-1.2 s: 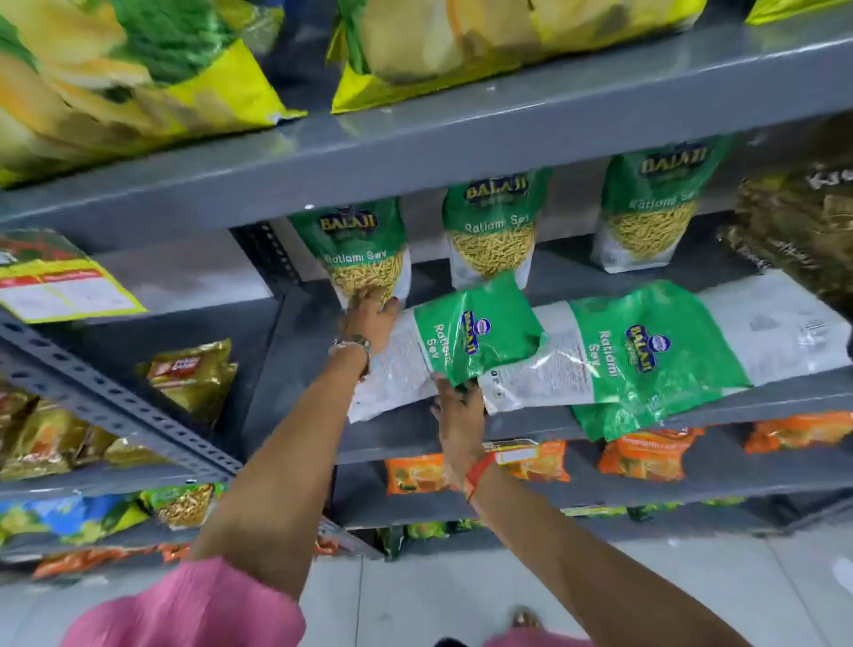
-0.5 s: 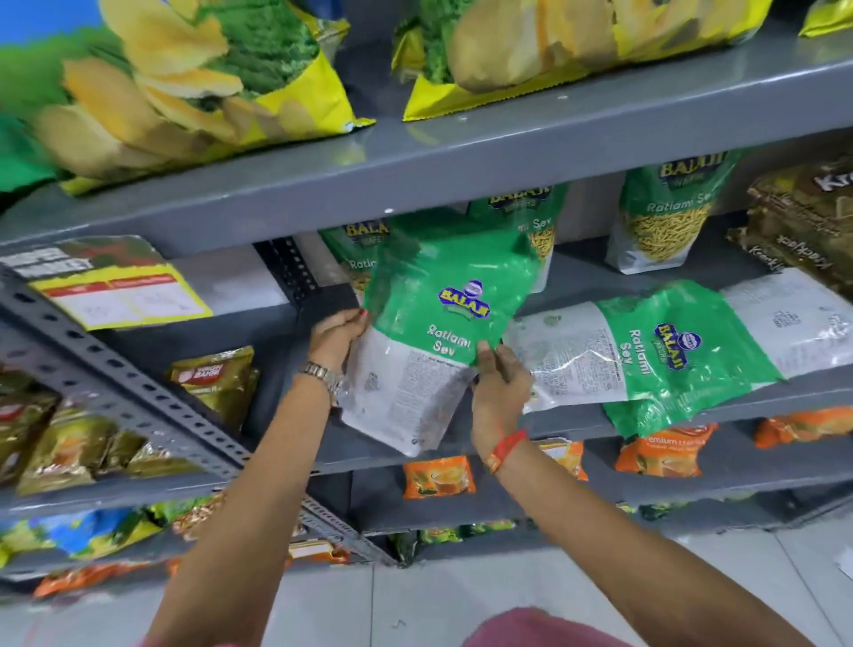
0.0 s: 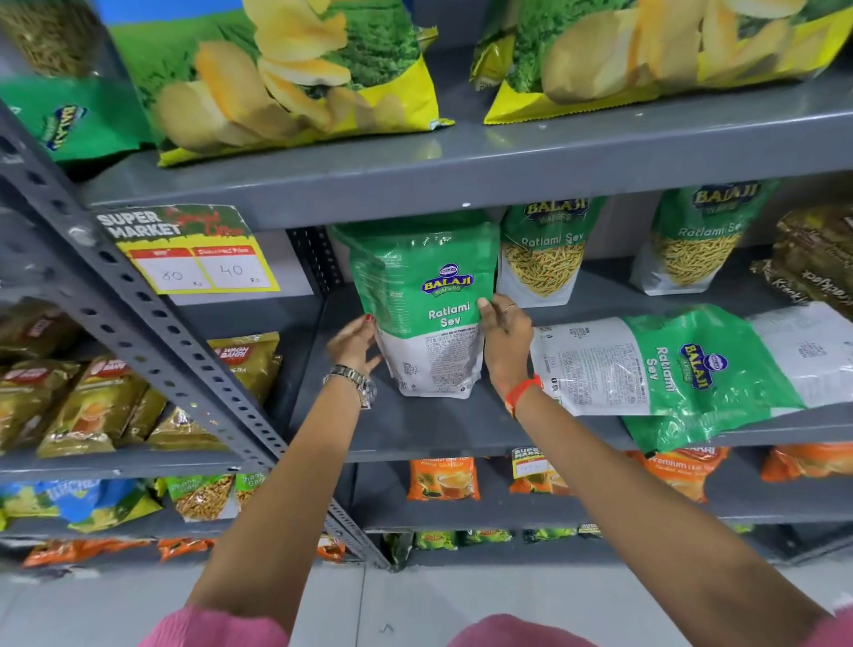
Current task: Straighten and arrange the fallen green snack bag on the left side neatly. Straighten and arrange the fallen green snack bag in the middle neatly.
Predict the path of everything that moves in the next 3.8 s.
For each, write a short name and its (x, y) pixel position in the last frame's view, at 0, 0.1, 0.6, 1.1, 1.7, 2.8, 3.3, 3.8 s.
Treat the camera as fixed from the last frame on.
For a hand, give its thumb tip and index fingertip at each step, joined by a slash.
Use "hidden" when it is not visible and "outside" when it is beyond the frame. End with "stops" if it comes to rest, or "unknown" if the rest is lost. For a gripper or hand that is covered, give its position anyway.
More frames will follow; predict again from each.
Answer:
green and white Balaji snack bag: (426, 304) (429, 305) (417, 308) (408, 309) (412, 316) (391, 342) stops
green and white Balaji snack bag: (656, 365) (656, 365) (656, 365) (656, 365) (656, 365) (647, 366) (641, 368) (591, 290)
left hand: (380, 324)/(375, 318) (374, 325)/(364, 317) (468, 355)/(402, 308) (376, 350)/(378, 334) (365, 328)/(372, 323) (567, 360)/(566, 342) (631, 296)/(588, 313) (524, 298)/(528, 291)
right hand: (482, 302)/(472, 305) (491, 299)/(478, 299) (466, 364)/(481, 333) (478, 297)/(487, 279) (467, 313)/(458, 301) (641, 398)/(669, 407) (674, 401)/(672, 406) (655, 295)/(671, 299)

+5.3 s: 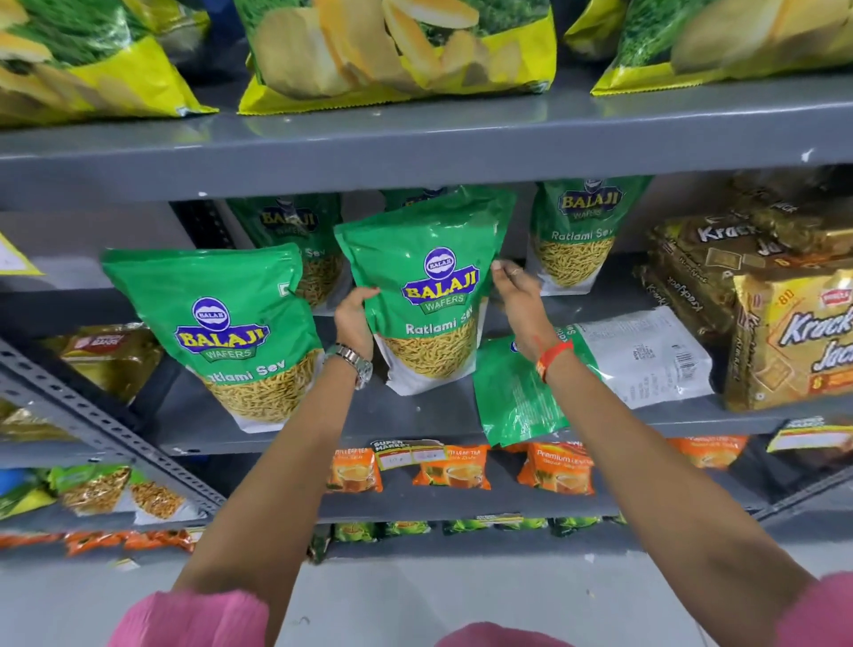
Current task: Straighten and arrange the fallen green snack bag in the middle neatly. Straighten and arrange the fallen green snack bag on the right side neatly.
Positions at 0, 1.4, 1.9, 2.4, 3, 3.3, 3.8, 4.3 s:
green and white Balaji snack bag: (429, 291) (421, 332) stops
green and white Balaji snack bag: (593, 374) (593, 374) (615, 365) (636, 356) (641, 275) (636, 277) (675, 284) (621, 283)
left hand: (376, 289)/(386, 285) (493, 455)/(481, 463) unknown
right hand: (491, 269)/(482, 265) (574, 336)/(550, 307) unknown

